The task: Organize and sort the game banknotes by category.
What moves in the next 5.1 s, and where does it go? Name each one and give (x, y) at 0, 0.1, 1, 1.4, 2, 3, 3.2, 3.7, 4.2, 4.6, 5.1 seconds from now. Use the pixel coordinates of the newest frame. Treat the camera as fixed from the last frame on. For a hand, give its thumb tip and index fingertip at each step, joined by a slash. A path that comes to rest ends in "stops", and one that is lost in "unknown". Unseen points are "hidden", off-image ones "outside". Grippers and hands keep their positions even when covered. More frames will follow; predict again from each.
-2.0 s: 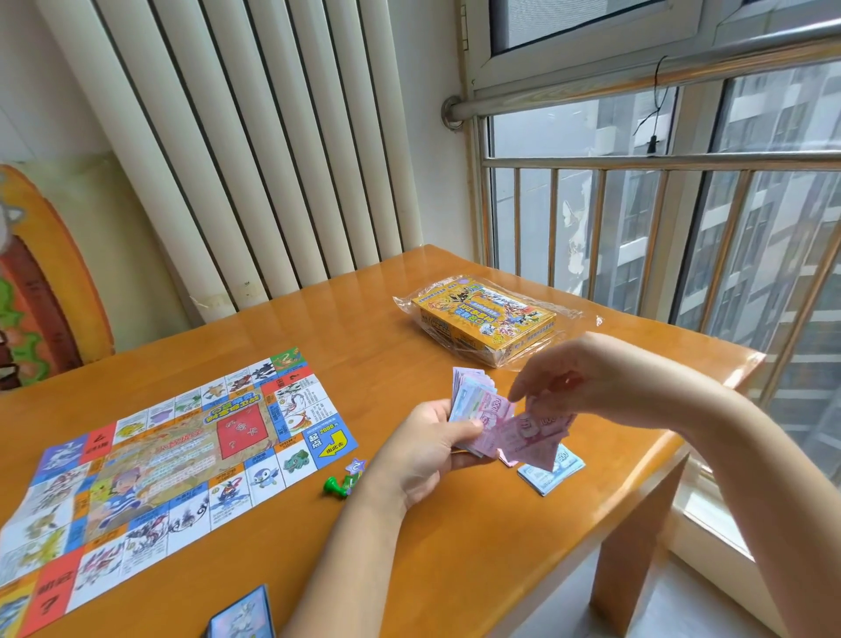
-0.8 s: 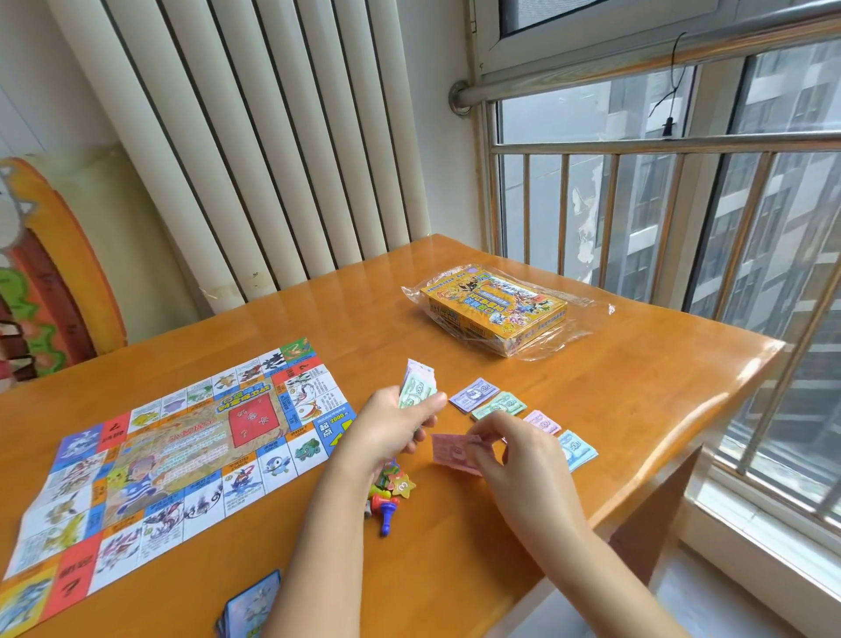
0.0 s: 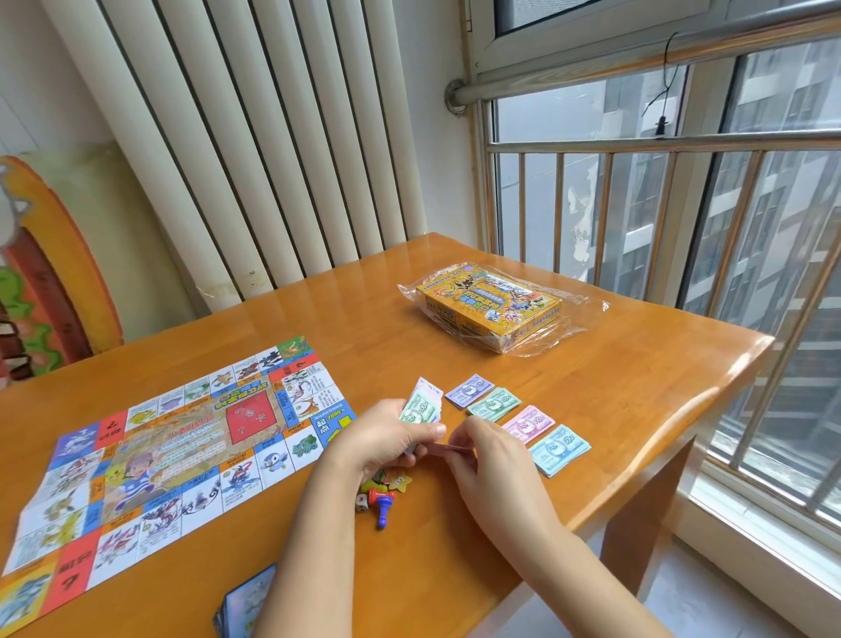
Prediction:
stack of mixed game banknotes: (422, 405) (419, 404) (414, 408) (439, 383) (463, 416) (466, 386) (464, 379) (440, 379) (446, 401) (444, 399) (437, 387)
pink game banknotes: (448, 449) (444, 447) (434, 456) (473, 416) (527, 423) (520, 419) stops
green game banknote: (420, 409) (416, 408) (410, 415) (434, 391) (464, 420) (477, 397) (482, 396) (511, 360) (495, 384) (493, 396) (500, 402)
purple game banknotes: hidden hidden hidden hidden hidden hidden hidden (445, 391) (452, 407) (451, 405) (446, 394)
left hand: (446, 429)/(437, 425) (442, 423)/(436, 421) (438, 447)/(432, 427) (461, 413)/(460, 400) (469, 422)/(493, 430) (488, 407)/(495, 398) (493, 400)/(499, 389) (438, 389)/(458, 382) (448, 414)/(464, 412) (447, 416)/(461, 405) (444, 401)/(461, 387)
right hand: (445, 440)/(452, 442) (449, 438)/(451, 438) (443, 435)/(440, 440) (488, 394)/(491, 400) (524, 400)/(534, 392) (489, 381)/(498, 379) (483, 387)/(494, 392) (529, 358)/(521, 354) (507, 366)/(524, 382) (499, 384)/(518, 396) (503, 352)/(505, 369)

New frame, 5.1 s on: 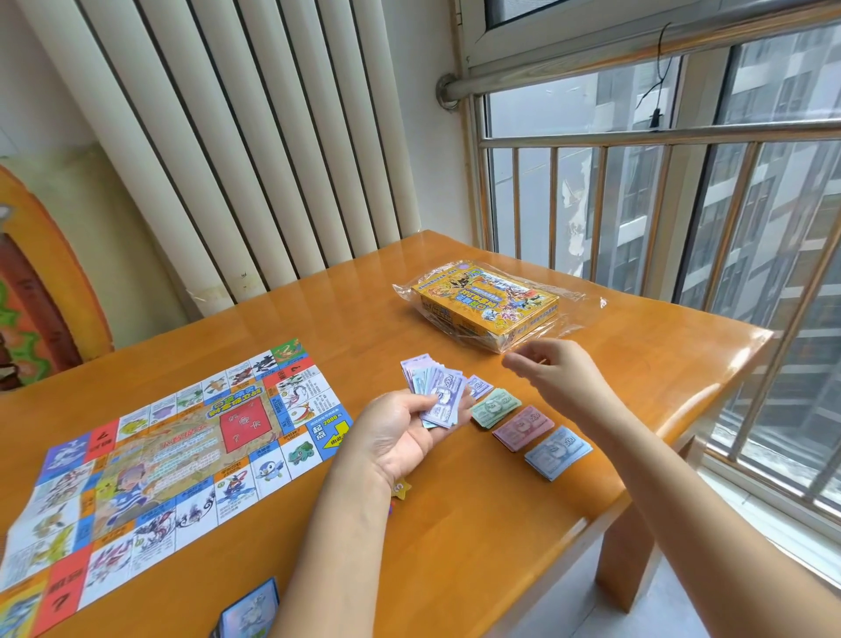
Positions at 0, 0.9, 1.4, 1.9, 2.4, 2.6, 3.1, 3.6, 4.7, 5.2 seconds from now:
stack of mixed game banknotes: (435, 391) (431, 370) (424, 362) (411, 368) (383, 387) (382, 383) (394, 398) (385, 397) (415, 395) (432, 402)
purple game banknotes: (444, 397) (468, 388) (469, 389) (447, 408) (427, 436) (430, 414) (428, 433) (427, 414) (468, 393) (468, 392)
blue game banknotes: hidden hidden hidden hidden (385, 392) (385, 389) (397, 402) (388, 401) (420, 398) (436, 407)
left hand: (442, 405)/(459, 390) (450, 382)/(458, 367) (446, 374)/(452, 357) (430, 386)/(435, 368) (381, 384)/(393, 383) (381, 378)/(391, 377) (391, 388)/(405, 394) (385, 394)/(394, 399) (421, 395)/(432, 395) (433, 405)/(449, 409)
right hand: (501, 353)/(504, 371) (487, 386)/(478, 365) (479, 377)/(480, 372) (466, 401)/(465, 405) (447, 418)/(444, 418) (451, 411)/(447, 412) (437, 429)/(434, 424) (444, 404)/(443, 402) (475, 381)/(477, 372) (506, 412)/(475, 394)

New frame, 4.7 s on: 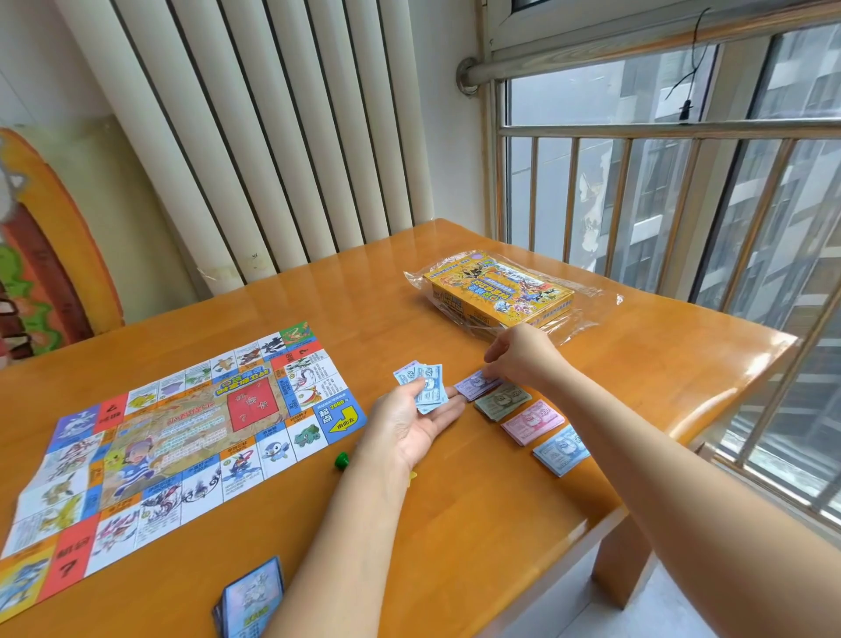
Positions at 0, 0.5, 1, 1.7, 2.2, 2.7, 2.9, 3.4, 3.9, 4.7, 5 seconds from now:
stack of mixed game banknotes: (423, 384) (441, 392) (449, 398) (449, 397) (452, 397) (451, 363) (468, 367) (469, 366) (467, 367) (483, 385) (475, 377)
blue game banknotes: (428, 387) (445, 397) (453, 403) (453, 402) (456, 402) (474, 387) (490, 388) (510, 392) (514, 400) (526, 406) (523, 406)
left hand: (430, 384)/(441, 385) (442, 395)/(458, 399) (449, 402)/(468, 408) (449, 401)/(470, 405) (452, 400)/(472, 405) (477, 381)/(478, 364) (475, 376)/(495, 372) (495, 395)/(498, 372) (493, 393)/(497, 368) (491, 386)/(513, 381) (498, 394)/(500, 380)
right hand: (485, 373)/(488, 364) (516, 406)/(485, 385) (514, 410)/(481, 395) (511, 413)/(476, 396) (509, 413)/(474, 392) (472, 370)/(489, 380) (491, 370)/(509, 383) (519, 384)/(524, 379) (524, 401)/(520, 370) (529, 398)/(530, 387) (530, 398)/(529, 384)

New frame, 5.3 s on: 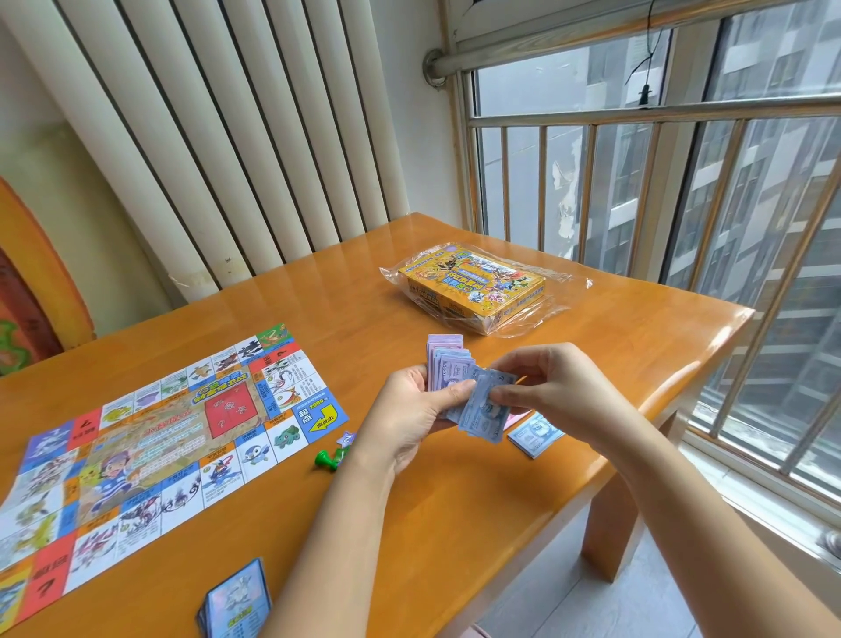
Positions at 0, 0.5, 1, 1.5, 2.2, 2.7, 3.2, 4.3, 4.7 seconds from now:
stack of mixed game banknotes: (448, 367) (393, 398) (415, 423) (409, 421) (411, 424) (417, 396) (472, 424) (474, 414) (482, 392)
blue game banknotes: (484, 401) (454, 440) (450, 458) (447, 465) (437, 462) (462, 426) (547, 419) (537, 437) (537, 437)
purple game banknotes: hidden (391, 404) (412, 427) (407, 425) (409, 429) (416, 402) (471, 428) (472, 418) (483, 398)
left hand: (472, 379)/(476, 371) (407, 389)/(421, 404) (432, 415)/(446, 431) (425, 412)/(441, 426) (426, 420)/(443, 431) (429, 389)/(447, 399) (486, 417)/(501, 434) (493, 412)/(504, 424) (507, 398)/(517, 395)
right hand: (490, 395)/(487, 383) (468, 440)/(473, 444) (461, 453)/(459, 448) (449, 450)/(444, 433) (442, 455)/(440, 449) (481, 413)/(482, 412) (549, 397)/(555, 390) (535, 376)/(542, 387) (493, 385)/(507, 398)

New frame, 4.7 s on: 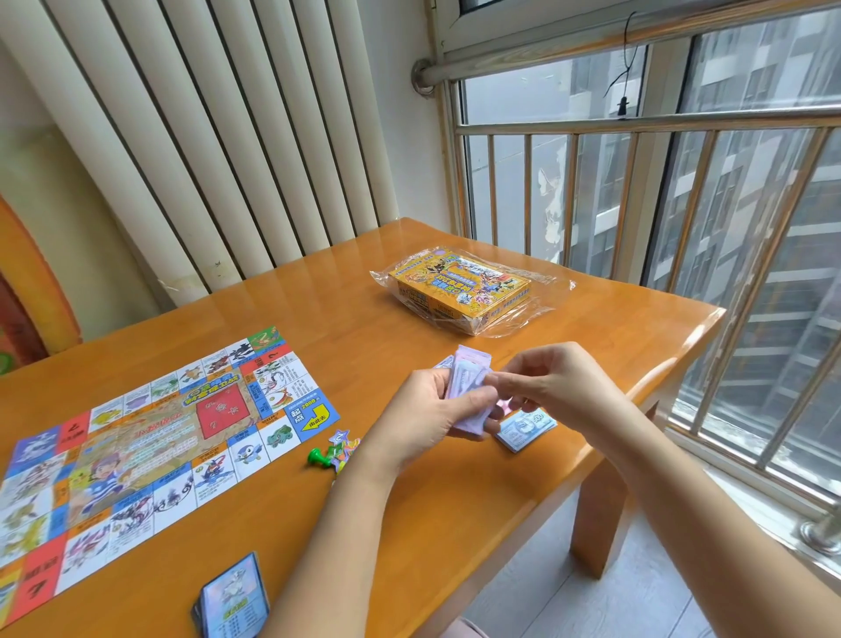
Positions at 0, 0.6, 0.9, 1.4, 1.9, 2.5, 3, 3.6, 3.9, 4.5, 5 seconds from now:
stack of mixed game banknotes: (469, 388) (454, 367) (460, 369) (451, 367) (444, 350) (447, 355) (453, 357) (466, 364) (448, 351) (455, 355) (471, 363)
purple game banknotes: (470, 393) (482, 377) (508, 353) (506, 372) (501, 374) (525, 374) (514, 391) (517, 402) (515, 362) (518, 383) (528, 374)
left hand: (493, 394)/(502, 390) (464, 380)/(485, 366) (466, 373)/(482, 361) (463, 377)/(473, 358) (467, 362)/(466, 344) (476, 373)/(475, 357) (477, 375)/(476, 358) (491, 391)/(489, 365) (484, 373)/(482, 349) (486, 378)/(484, 352) (479, 371)/(495, 361)
right hand: (480, 381)/(493, 393) (482, 377)/(490, 369) (506, 354)/(510, 369) (506, 371)/(501, 381) (499, 372)/(496, 369) (522, 374)/(511, 365) (521, 403)/(511, 380) (517, 403)/(520, 389) (512, 361)/(514, 363) (522, 387)/(520, 394) (528, 377)/(528, 376)

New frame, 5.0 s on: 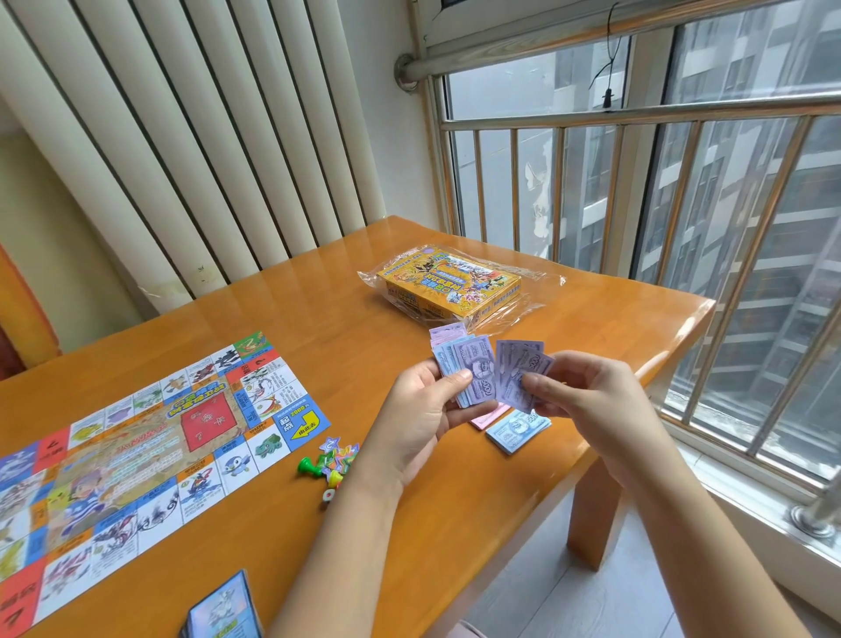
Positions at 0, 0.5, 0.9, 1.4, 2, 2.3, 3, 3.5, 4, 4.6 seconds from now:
stack of mixed game banknotes: (463, 364) (448, 357) (434, 346) (439, 350) (430, 354) (430, 354) (393, 350) (374, 373) (380, 378) (374, 381)
purple game banknotes: (522, 374) (520, 350) (489, 361) (485, 384) (499, 367) (499, 366) (487, 385) (431, 431) (413, 423) (406, 447)
left hand: (472, 372)/(487, 362) (467, 370)/(470, 348) (466, 363)/(465, 337) (470, 367)/(467, 340) (476, 372)/(466, 346) (474, 368)/(463, 347) (402, 359)/(396, 348) (379, 378)/(387, 368) (383, 385)/(390, 375) (375, 386)/(380, 381)
right hand: (521, 377)/(521, 377) (514, 364)/(518, 353) (475, 374)/(476, 364) (482, 387)/(481, 369) (504, 369)/(499, 357) (499, 368)/(499, 359) (487, 381)/(490, 388) (422, 409)/(429, 413) (416, 415)/(418, 412) (396, 436)/(407, 408)

